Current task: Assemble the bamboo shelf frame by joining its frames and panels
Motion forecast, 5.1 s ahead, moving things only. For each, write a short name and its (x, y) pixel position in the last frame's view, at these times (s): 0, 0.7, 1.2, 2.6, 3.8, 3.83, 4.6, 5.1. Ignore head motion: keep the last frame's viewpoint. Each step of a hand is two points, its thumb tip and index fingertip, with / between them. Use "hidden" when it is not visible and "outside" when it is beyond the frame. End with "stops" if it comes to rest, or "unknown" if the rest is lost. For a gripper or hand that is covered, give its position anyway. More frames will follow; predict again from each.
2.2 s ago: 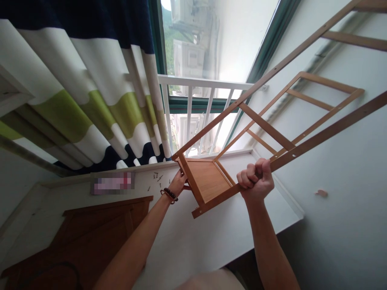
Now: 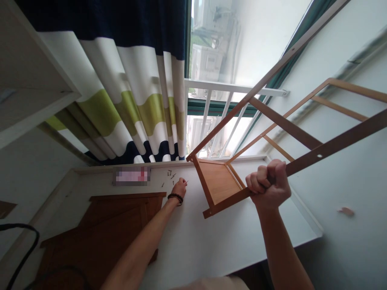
bamboo ladder-like side frame: (285, 124) (284, 125) (278, 125) (277, 133) (278, 130) stops
small metal screw: (186, 182) (184, 159) (186, 157) (187, 159) (189, 157) stops
left hand: (185, 182)/(187, 183) (184, 160)/(184, 158) (186, 156)/(186, 156) (187, 159)/(187, 158) stops
right hand: (282, 162)/(272, 178) (282, 163)/(272, 178) (281, 161)/(271, 176) (270, 177)/(262, 190) (268, 175)/(261, 188) (269, 174)/(262, 188) (273, 172)/(265, 186) (275, 170)/(266, 184)

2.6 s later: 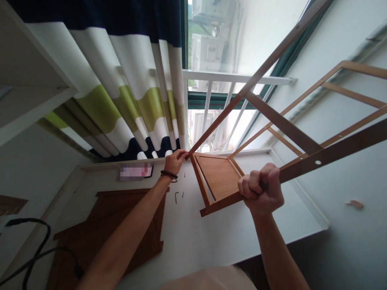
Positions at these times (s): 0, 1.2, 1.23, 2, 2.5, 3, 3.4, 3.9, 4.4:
right hand: (275, 170)/(266, 184) (273, 168)/(266, 182) (274, 168)/(266, 182) (278, 165)/(270, 180) (280, 163)/(271, 178) (279, 166)/(271, 179) (279, 163)/(270, 178) (273, 176)/(264, 189) (271, 175)/(262, 188)

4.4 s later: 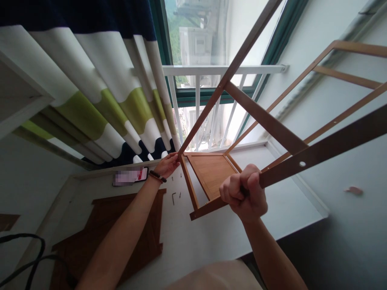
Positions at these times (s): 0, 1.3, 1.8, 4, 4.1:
left hand: (178, 156)/(178, 153) (180, 155)/(182, 152) (180, 154)/(182, 152) (176, 194)/(176, 195) (175, 194)/(176, 194)
right hand: (256, 175)/(248, 189) (255, 169)/(250, 184) (264, 161)/(258, 177) (269, 165)/(263, 181) (270, 165)/(263, 181)

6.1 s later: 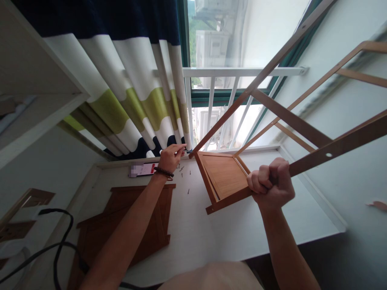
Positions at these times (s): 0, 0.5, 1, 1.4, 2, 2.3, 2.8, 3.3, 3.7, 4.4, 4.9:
right hand: (284, 164)/(277, 179) (284, 163)/(277, 179) (283, 163)/(276, 178) (284, 163)/(276, 179) (283, 163)/(275, 178) (283, 163)/(275, 178) (282, 165)/(274, 180) (281, 165)/(274, 180) (283, 165)/(276, 180) (282, 162)/(275, 177) (292, 163)/(275, 180)

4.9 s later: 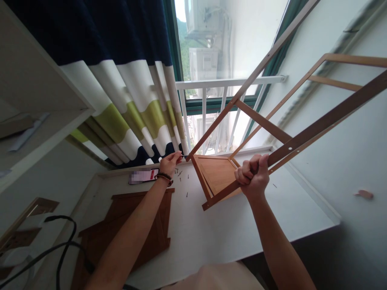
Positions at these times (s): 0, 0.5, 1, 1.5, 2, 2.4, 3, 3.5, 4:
left hand: (181, 154)/(180, 153) (180, 153)/(179, 157) (185, 159)/(188, 159) (187, 157)/(187, 153) (179, 159)/(185, 158) (183, 155)/(184, 157) (185, 155)/(186, 155) (183, 157)/(183, 157) (184, 155)/(182, 152)
right hand: (267, 155)/(255, 171) (262, 155)/(253, 171) (264, 155)/(255, 172) (266, 155)/(256, 171) (264, 154)/(256, 170) (265, 155)/(257, 171) (267, 147)/(258, 164) stops

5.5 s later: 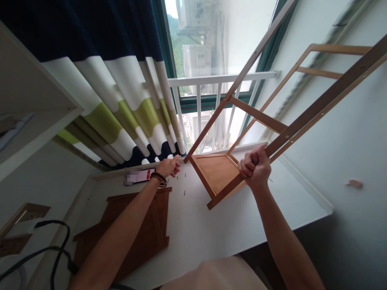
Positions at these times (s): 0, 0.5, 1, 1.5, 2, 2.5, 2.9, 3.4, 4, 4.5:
left hand: (179, 156)/(179, 166) (180, 159)/(183, 157) (183, 160)/(184, 156) (183, 157)/(185, 163) (183, 159)/(184, 155) (181, 159)/(185, 158) (182, 159)/(185, 157) (180, 161)/(181, 158) (179, 158)/(180, 159) (181, 157)/(181, 163)

